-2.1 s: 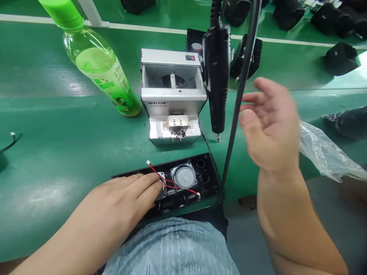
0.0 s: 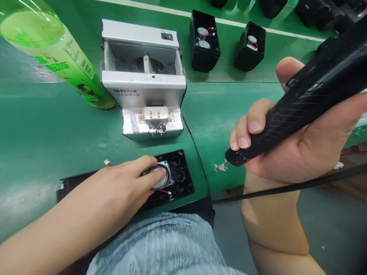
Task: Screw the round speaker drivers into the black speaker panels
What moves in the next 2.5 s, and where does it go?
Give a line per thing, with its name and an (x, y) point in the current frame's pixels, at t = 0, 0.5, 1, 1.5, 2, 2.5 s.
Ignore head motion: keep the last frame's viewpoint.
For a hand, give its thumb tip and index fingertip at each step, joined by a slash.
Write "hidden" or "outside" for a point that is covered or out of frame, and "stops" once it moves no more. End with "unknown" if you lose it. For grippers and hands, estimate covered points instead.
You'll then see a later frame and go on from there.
black speaker panel with round drivers: (130, 187) (130, 187) (132, 188) (140, 189) (130, 188) (132, 191)
left hand: (152, 180)/(164, 175) (148, 181)/(162, 176) (153, 193)/(162, 177) (163, 211)/(164, 183) (153, 193)/(161, 178) (155, 191)/(162, 180)

